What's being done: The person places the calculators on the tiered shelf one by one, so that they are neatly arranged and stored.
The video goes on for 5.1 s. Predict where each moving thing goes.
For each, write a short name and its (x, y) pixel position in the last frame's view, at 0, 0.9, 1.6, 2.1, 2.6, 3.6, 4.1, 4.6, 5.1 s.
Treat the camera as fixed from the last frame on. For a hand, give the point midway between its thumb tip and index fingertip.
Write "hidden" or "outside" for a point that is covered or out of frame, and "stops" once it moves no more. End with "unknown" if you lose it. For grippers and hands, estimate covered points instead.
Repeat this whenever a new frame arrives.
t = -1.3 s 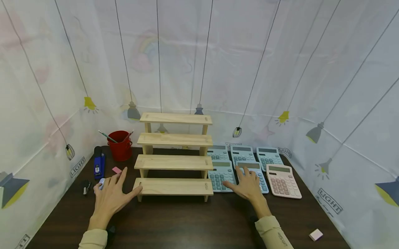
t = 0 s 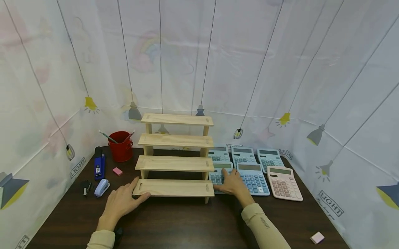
light teal calculator: (222, 177) (222, 176) (225, 175) (231, 168) (237, 148) (215, 124) (209, 120) (201, 118) (196, 118)
right hand: (224, 175) (223, 175) (226, 175) (233, 167) (239, 149) (217, 126) (210, 122) (203, 121) (200, 123)

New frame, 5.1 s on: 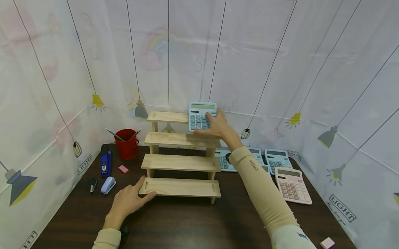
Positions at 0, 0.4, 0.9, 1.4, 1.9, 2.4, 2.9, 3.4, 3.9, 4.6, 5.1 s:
light teal calculator: (203, 117) (195, 116) (182, 115) (172, 113) stops
right hand: (207, 122) (202, 123) (192, 121) (183, 120) (182, 120) (204, 123) (234, 133) (244, 155) (254, 169) (260, 174) (261, 178)

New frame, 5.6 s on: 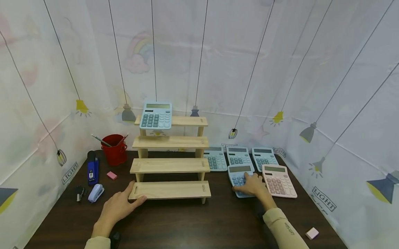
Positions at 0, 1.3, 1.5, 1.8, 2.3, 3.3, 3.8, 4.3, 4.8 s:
light blue calculator with blue keys: (243, 180) (236, 152) (233, 142) (227, 134) (209, 121) (198, 118) (195, 117) (190, 116) (188, 116)
right hand: (245, 178) (238, 150) (236, 142) (230, 134) (213, 122) (203, 120) (199, 120) (194, 119) unknown

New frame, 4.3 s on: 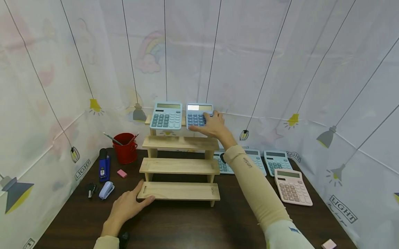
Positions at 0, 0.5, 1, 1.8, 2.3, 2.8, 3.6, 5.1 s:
pink calculator: (293, 187) (293, 187) (293, 187) (293, 187) (293, 187) (293, 187) (291, 186) (263, 178)

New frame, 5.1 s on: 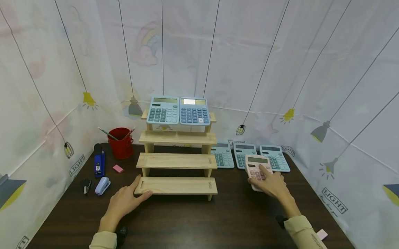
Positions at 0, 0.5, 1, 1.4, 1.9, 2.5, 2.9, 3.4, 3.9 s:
pink calculator: (260, 173) (242, 155) (226, 143) (220, 142) (211, 142) (200, 141) (199, 139) (198, 140) (191, 141)
right hand: (260, 170) (243, 155) (228, 144) (222, 145) (214, 145) (204, 144) (203, 142) (201, 142) (196, 145)

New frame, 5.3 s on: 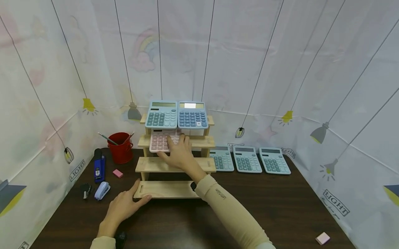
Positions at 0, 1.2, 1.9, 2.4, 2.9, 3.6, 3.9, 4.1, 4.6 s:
right hand: (170, 143) (179, 146) (227, 146) (225, 157) (222, 158) (223, 161) stops

